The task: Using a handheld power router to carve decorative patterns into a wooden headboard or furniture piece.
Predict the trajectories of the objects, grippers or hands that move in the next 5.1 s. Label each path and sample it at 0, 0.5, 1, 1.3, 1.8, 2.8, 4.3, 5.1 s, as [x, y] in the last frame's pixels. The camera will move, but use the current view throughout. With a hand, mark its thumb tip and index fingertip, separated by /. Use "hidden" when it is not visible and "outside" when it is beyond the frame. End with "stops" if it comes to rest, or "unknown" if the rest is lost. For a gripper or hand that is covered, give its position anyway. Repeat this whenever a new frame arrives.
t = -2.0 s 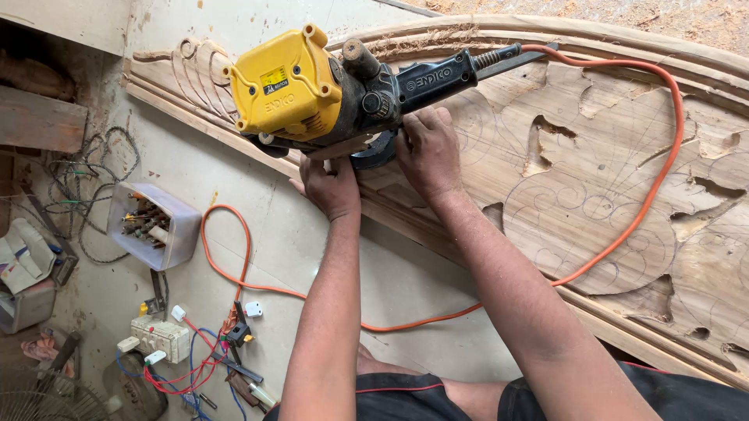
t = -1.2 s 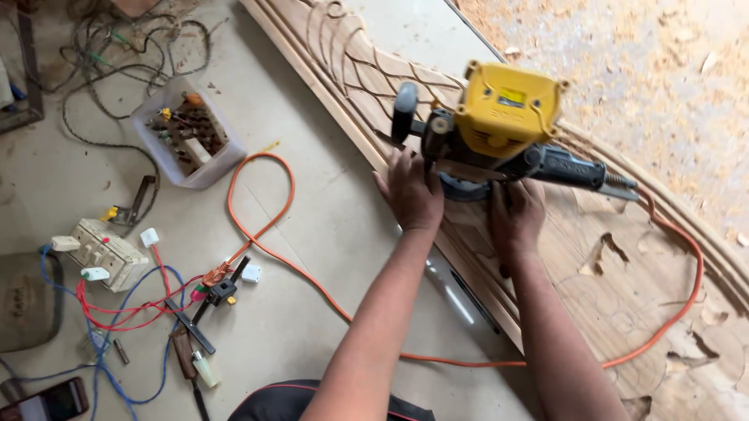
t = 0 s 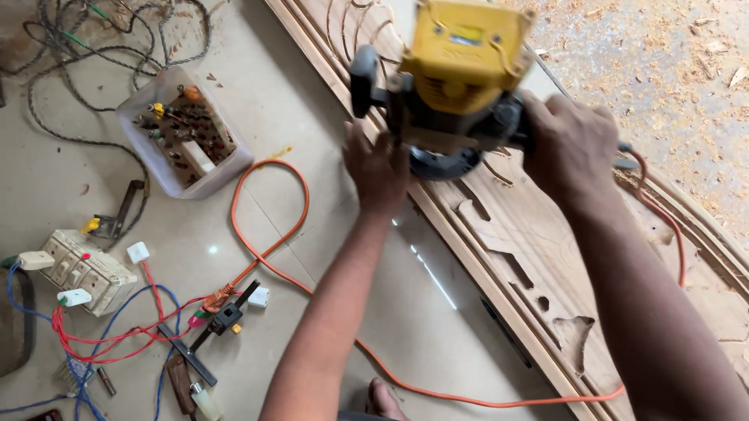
yellow and black power router: [454, 94] [372, 63] [373, 65] [373, 70] [370, 76] [375, 81] [379, 83] [386, 82]
left hand: [405, 146]/[392, 135] [344, 113]/[336, 100] [340, 114]/[333, 104] [343, 116]/[337, 106] [349, 123]/[343, 117] [356, 128]/[346, 123] [361, 131]/[351, 125] [369, 128]/[358, 118]
right hand: [528, 116]/[521, 101] [452, 69]/[452, 54] [453, 85]/[446, 61] [454, 88]/[447, 64] [432, 139]/[439, 126] [423, 130]/[430, 123] [430, 133]/[436, 129] [436, 136]/[441, 129]

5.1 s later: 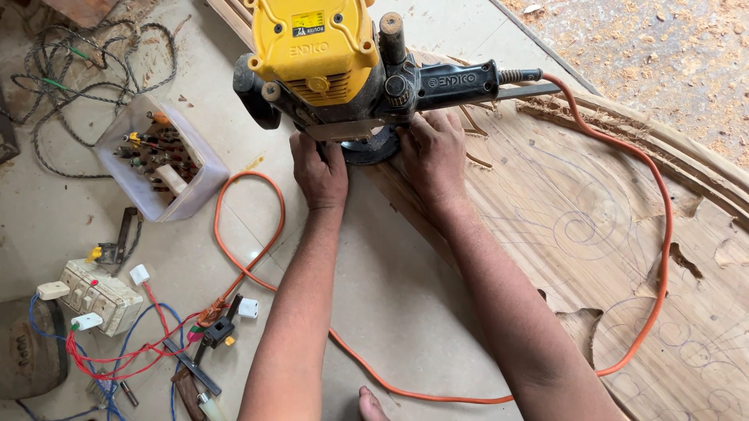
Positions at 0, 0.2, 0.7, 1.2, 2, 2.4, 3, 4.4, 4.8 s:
yellow and black power router: [336, 82] [336, 82] [338, 79] [338, 77] [339, 78] [339, 80] [342, 81] [352, 80] [353, 80]
left hand: [333, 135]/[321, 126] [332, 136]/[320, 124] [337, 130]/[324, 122] [334, 127]/[324, 119] [335, 129]/[323, 117] [335, 129]/[322, 114] [337, 130]/[324, 118] [347, 129]/[332, 112] [348, 129]/[333, 112]
right hand: [401, 130]/[406, 121] [401, 130]/[406, 123] [403, 131]/[408, 124] [403, 130]/[408, 123] [404, 131]/[411, 124] [406, 132]/[410, 120] [407, 132]/[410, 121] [414, 134]/[419, 128] [417, 135]/[420, 126]

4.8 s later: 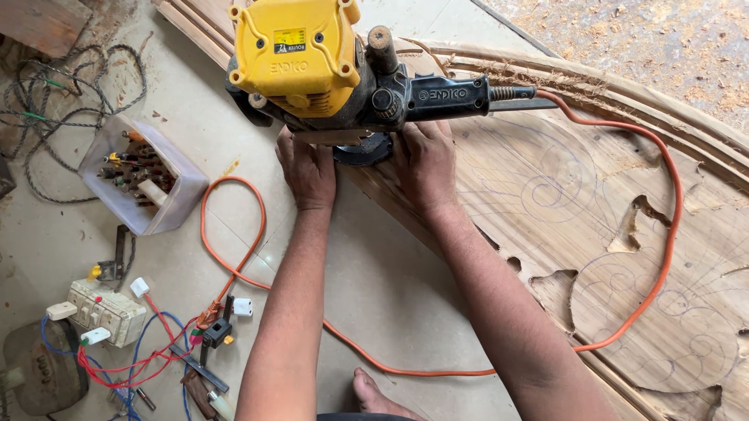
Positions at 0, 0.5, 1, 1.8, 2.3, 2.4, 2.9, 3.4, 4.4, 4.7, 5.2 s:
yellow and black power router: [324, 88] [328, 90] [329, 93] [333, 94] [335, 96] [336, 96] [338, 98] [343, 98] stops
left hand: [328, 136]/[312, 121] [329, 137]/[314, 125] [329, 139]/[313, 124] [331, 142]/[317, 126] [333, 141]/[321, 128] [333, 141]/[322, 128] [335, 143]/[322, 128] [338, 144]/[323, 128] stops
right hand: [394, 133]/[396, 123] [397, 136]/[401, 131] [397, 137]/[399, 130] [401, 137]/[403, 131] [405, 139]/[406, 131] [405, 138]/[406, 132] [404, 138]/[407, 130] [409, 139]/[410, 131] [411, 142]/[414, 138] [411, 142]/[411, 132] [413, 140]/[414, 131]

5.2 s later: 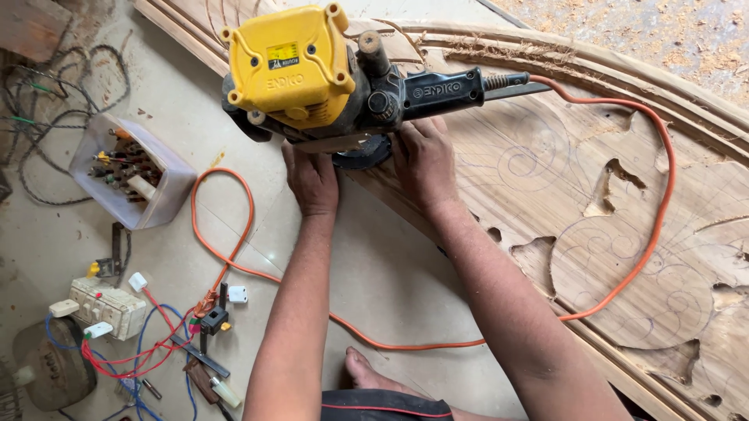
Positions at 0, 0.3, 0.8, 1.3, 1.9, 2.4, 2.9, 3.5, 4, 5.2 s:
yellow and black power router: [323, 95] [319, 91] [314, 91] [320, 94] [318, 93] [318, 93] [319, 93] [323, 87] [327, 84] [340, 81]
left hand: [325, 143]/[308, 130] [322, 142]/[312, 129] [322, 141]/[309, 128] [326, 145]/[312, 131] [328, 146]/[320, 134] [329, 144]/[320, 133] [329, 144]/[319, 134] [333, 140]/[316, 126] [333, 138]/[316, 123] [345, 137]/[325, 120]
right hand: [393, 134]/[393, 124] [396, 131]/[396, 125] [397, 130]/[395, 122] [399, 131]/[397, 120] [401, 132]/[397, 120] [401, 131]/[398, 119] [403, 131]/[401, 123] [404, 128]/[402, 118] [407, 126]/[405, 118] [418, 127]/[415, 115]

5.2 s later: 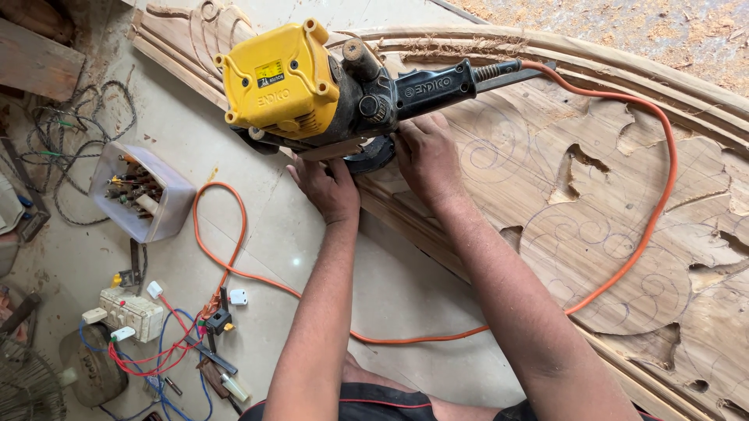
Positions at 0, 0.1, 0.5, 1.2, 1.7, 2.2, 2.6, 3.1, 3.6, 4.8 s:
yellow and black power router: [321, 101] [322, 100] [329, 99] [335, 97] [340, 96] [349, 100] [348, 102] [352, 103] [341, 103] [353, 110]
left hand: [334, 152]/[313, 138] [334, 151]/[316, 137] [339, 148]/[316, 134] [340, 144]/[326, 134] [345, 140]/[328, 132] [348, 140]/[333, 134] [350, 141]/[334, 134] [353, 138]/[335, 130] [346, 138]/[332, 131] [359, 136]/[344, 123]
right hand: [397, 136]/[392, 125] [397, 135]/[394, 124] [402, 134]/[401, 125] [407, 132]/[407, 123] [412, 132]/[410, 122] [416, 131]/[416, 122] [418, 132]/[420, 125] [419, 132]/[420, 124] [411, 130]/[415, 126] [428, 130]/[431, 125]

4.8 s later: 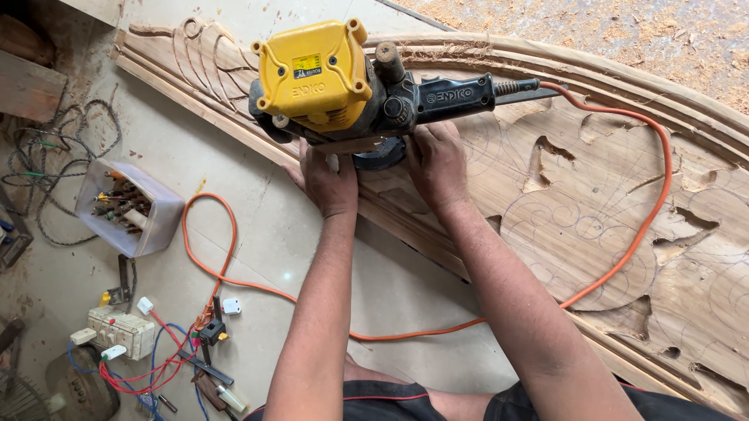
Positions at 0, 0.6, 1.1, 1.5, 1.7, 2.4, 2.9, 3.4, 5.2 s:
yellow and black power router: [345, 99] [308, 189] stops
left hand: [342, 146]/[327, 135] [352, 153]/[328, 137] [444, 376]/[433, 344] outside/[460, 409] outside/[466, 414] outside/[420, 410] outside outside/[460, 405] [515, 420]/[492, 341]
right hand: [408, 137]/[411, 132] [446, 144]/[452, 122] outside outside outside outside outside outside unknown

